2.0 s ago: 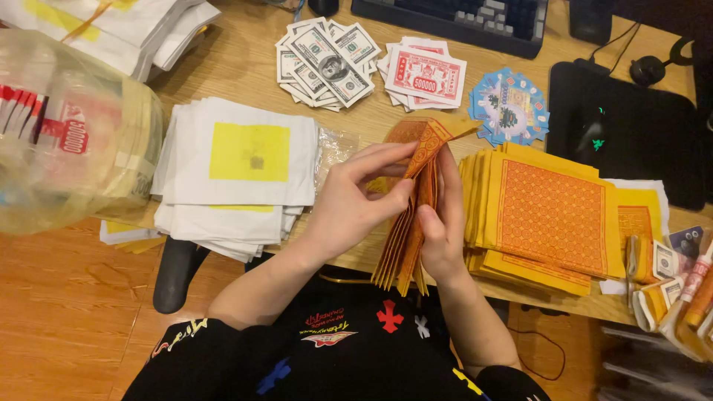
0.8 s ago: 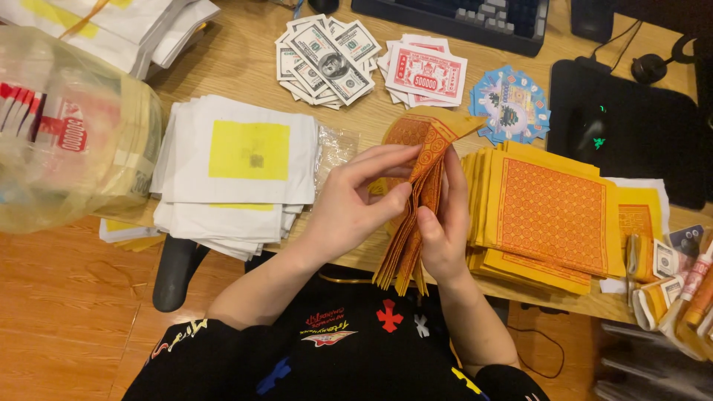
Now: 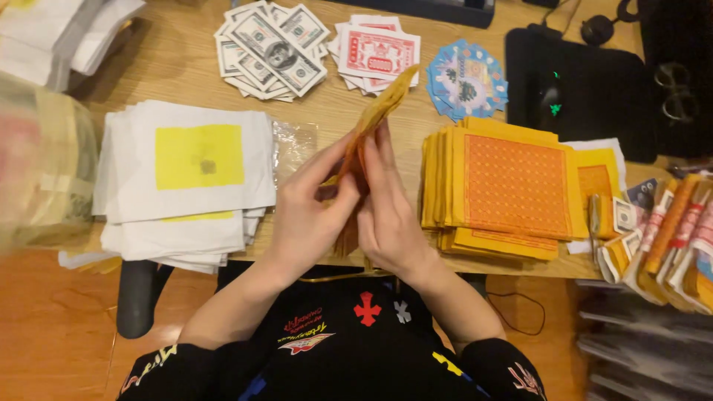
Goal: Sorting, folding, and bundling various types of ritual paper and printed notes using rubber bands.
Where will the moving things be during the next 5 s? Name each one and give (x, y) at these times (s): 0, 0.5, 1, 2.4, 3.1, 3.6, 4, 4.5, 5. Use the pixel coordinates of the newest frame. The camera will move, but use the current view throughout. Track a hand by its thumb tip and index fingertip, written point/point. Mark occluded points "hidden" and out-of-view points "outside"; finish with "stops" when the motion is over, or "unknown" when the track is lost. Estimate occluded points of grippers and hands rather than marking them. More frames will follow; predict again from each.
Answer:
sheaf of orange joss paper: (365, 150) (307, 158) (352, 150) (521, 183) stops
thin batch of orange joss paper: hidden (533, 167) (526, 189) hidden hidden hidden hidden hidden hidden
left hand: (351, 177)/(356, 131) (277, 135)/(263, 95) (319, 132)/(312, 87) (475, 223)/(471, 179) (393, 217)/(390, 167) (272, 172)/(285, 153) (282, 176)/(294, 162) (271, 175)/(277, 156) (233, 215)/(238, 180)
right hand: (371, 189)/(365, 139) (573, 183)/(565, 168) (571, 189)/(577, 168) (576, 176)/(571, 153) (604, 143)/(623, 122) (542, 105)/(564, 76) (541, 102)/(557, 71) (543, 103)/(559, 71) (534, 130)/(535, 100)

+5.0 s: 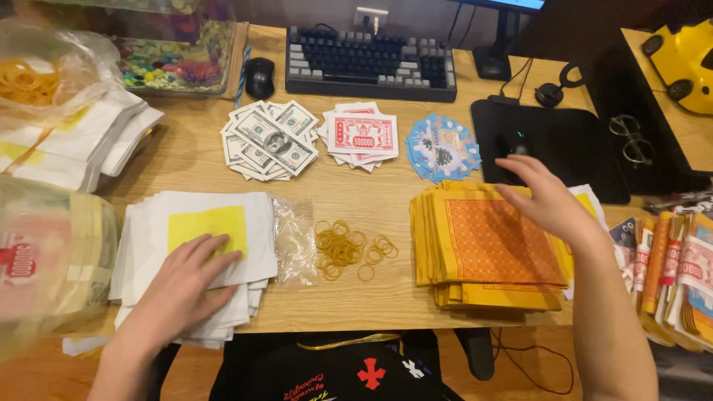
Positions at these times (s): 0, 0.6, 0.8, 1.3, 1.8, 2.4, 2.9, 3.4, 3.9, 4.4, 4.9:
sheaf of orange joss paper: (496, 239) (496, 239) (496, 239) (496, 239) (493, 236) (532, 186) (409, 169) (403, 167) (422, 252) (426, 237) (400, 312)
white joss paper sheaf with yellow square: (206, 232) (197, 239) (195, 232) (205, 230) (204, 221) (260, 245) (384, 251) (382, 241) (397, 301) (418, 288) (397, 251)
left hand: (234, 289)/(239, 256) (210, 277)/(228, 237) (185, 253)/(205, 226) (207, 275)/(221, 231) (207, 250)/(213, 229) (225, 258)/(218, 285) (350, 222)/(351, 225) (349, 225)/(339, 212) (374, 291)/(375, 279) (334, 305)/(341, 278) (313, 312)/(332, 325)
right hand: (499, 189)/(496, 163) (520, 280)/(507, 239) (526, 288)/(506, 245) (510, 288)/(497, 249) (509, 287)/(493, 246) (580, 216)/(597, 199) (457, 232)/(445, 204) (428, 240)/(435, 218) (470, 325)/(454, 265) (491, 267)/(496, 239) (485, 285)/(447, 281)

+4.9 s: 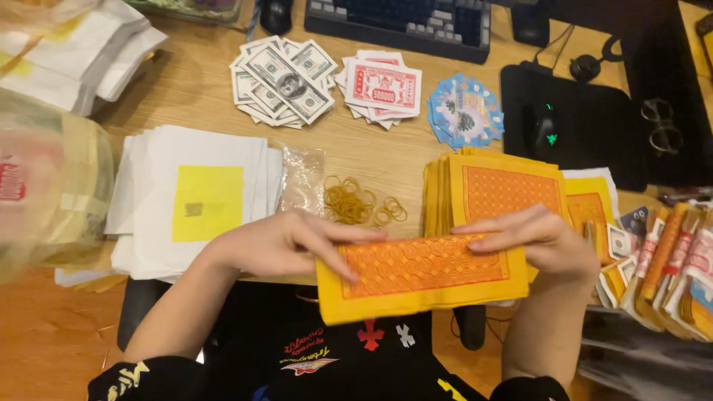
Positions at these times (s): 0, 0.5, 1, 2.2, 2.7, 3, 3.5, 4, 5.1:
sheaf of orange joss paper: (423, 273) (358, 202) (191, 133) (310, 190) (298, 179) (298, 178) (296, 170) (311, 182) (294, 173)
white joss paper sheaf with yellow square: (422, 213) (404, 183) (200, 88) hidden hidden hidden hidden (335, 161) (312, 151)
imitation hundred-dollar note: (286, 84) (286, 84) (277, 79) (306, 193) (304, 176) (305, 175) (298, 170) (305, 178) (286, 168)
blue printed note: hidden hidden hidden hidden (454, 111) (458, 108) (488, 76) (346, 172) hidden
left hand: (334, 265)/(353, 279) (345, 204)/(346, 175) (168, 140)/(167, 126) (281, 163)/(298, 144) (286, 168)/(286, 145) (288, 166)/(290, 143) (284, 162)/(286, 138) (291, 166)/(294, 142) (275, 164)/(275, 147)
right hand: (514, 255)/(471, 248) (462, 111)/(444, 99) (283, 92)/(287, 86) (316, 206)/(302, 209) (449, 86)/(453, 78) (452, 113)/(475, 96) (506, 88)/(506, 99) (343, 170)/(337, 151) (388, 100)/(372, 81)

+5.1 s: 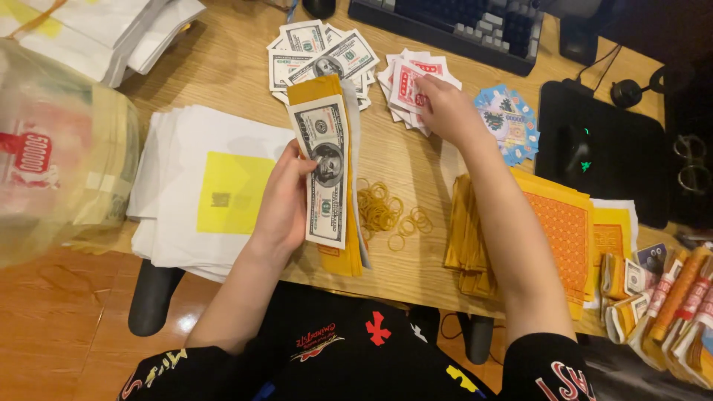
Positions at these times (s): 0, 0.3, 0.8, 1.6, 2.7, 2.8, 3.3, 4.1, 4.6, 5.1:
sheaf of orange joss paper: (329, 175) (329, 183) (352, 184) (360, 211) (399, 229) (394, 232) (376, 214) (401, 255) (398, 232) (457, 231)
imitation hundred-dollar note: (324, 170) (327, 177) (350, 179) (362, 185) (406, 218) (403, 218) (375, 203) (403, 239) (398, 226) (454, 234)
red and white 500000 note: (418, 89) (419, 89) (380, 161) (383, 211) (400, 242) (400, 237) (383, 217) (400, 262) (395, 246) (442, 243)
yellow rubber band: hidden hidden hidden hidden hidden hidden (399, 211) (416, 220) (431, 228) (439, 253)
left hand: (314, 166)/(316, 147) (316, 168)/(322, 146) (331, 170)/(326, 148) (342, 186)/(342, 157) (385, 220)/(391, 198) (385, 218)/(389, 196) (351, 188)/(359, 160) (399, 224)/(408, 220) (378, 214)/(388, 195) (444, 274)/(434, 257)
right hand: (429, 104)/(415, 81) (422, 136)/(413, 81) (407, 176)/(372, 148) (411, 242)/(395, 205) (403, 227)/(413, 203) (443, 234)/(411, 188) (396, 215)/(398, 210) (425, 230)/(418, 223) (435, 235)/(438, 201) (445, 230)/(460, 216)

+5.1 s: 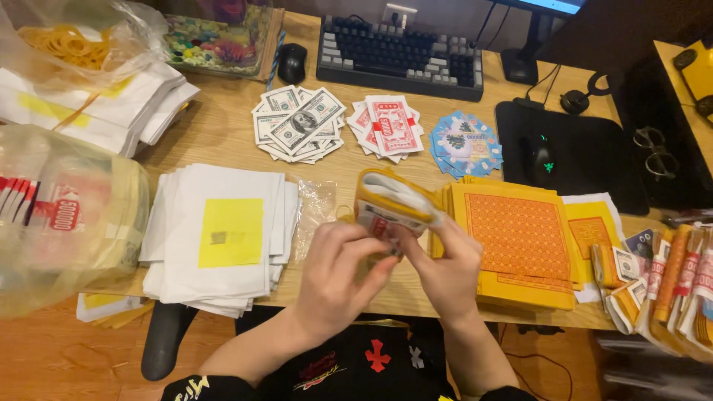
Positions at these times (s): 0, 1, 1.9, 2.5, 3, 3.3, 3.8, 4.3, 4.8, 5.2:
sheaf of orange joss paper: (392, 217) (439, 214) (441, 216) (381, 212) outside outside outside hidden hidden hidden
imitation hundred-dollar note: (390, 219) (441, 214) (444, 206) (382, 208) outside outside outside hidden hidden hidden
red and white 500000 note: (384, 231) (427, 228) (437, 225) (397, 238) outside outside outside hidden hidden hidden
yellow rubber band: (392, 245) (426, 225) (433, 224) (380, 234) outside outside hidden hidden hidden hidden
left hand: (392, 257)/(381, 244) (399, 241)/(401, 188) (400, 232)/(399, 192) (354, 216)/(338, 185) (355, 227)/(362, 213) (350, 222)/(356, 213) (327, 228)/(334, 209) (182, 191)/(178, 181) (210, 232)/(175, 209) (202, 228)/(161, 191)
right hand: (400, 228)/(409, 213) (442, 219)/(461, 199) (450, 222)/(436, 230) (391, 284)/(380, 245) outside outside (653, 286)/(652, 266) (535, 293)/(524, 251) (523, 269)/(518, 245) (522, 270)/(514, 242)

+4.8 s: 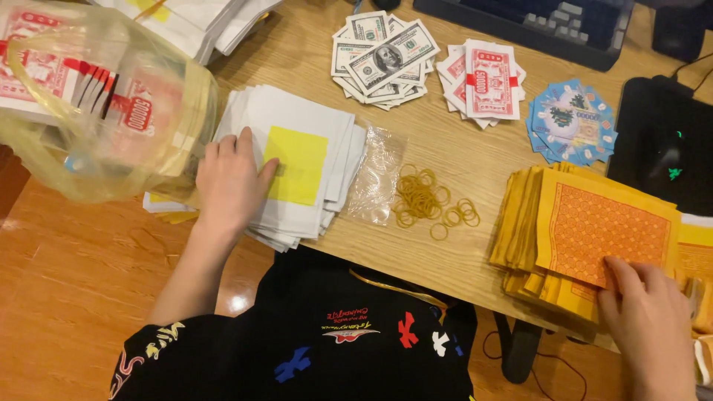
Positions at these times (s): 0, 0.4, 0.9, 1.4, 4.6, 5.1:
sheaf of orange joss paper: hidden hidden hidden hidden outside (609, 215)
white joss paper sheaf with yellow square: (290, 166) (288, 165) (272, 145) (372, 154) (281, 156) (281, 156)
batch of orange joss paper: (608, 236) (607, 236) (605, 226) (624, 197) (635, 249) (635, 249)
left hand: (275, 164)/(245, 133) (269, 159)/(234, 111) (239, 129)/(238, 118) (340, 146)/(353, 134) unknown
right hand: (606, 287)/(610, 260) (606, 289)/(607, 256) (604, 273)/(597, 243) (668, 243)/(666, 219) outside (587, 318)/(585, 332)

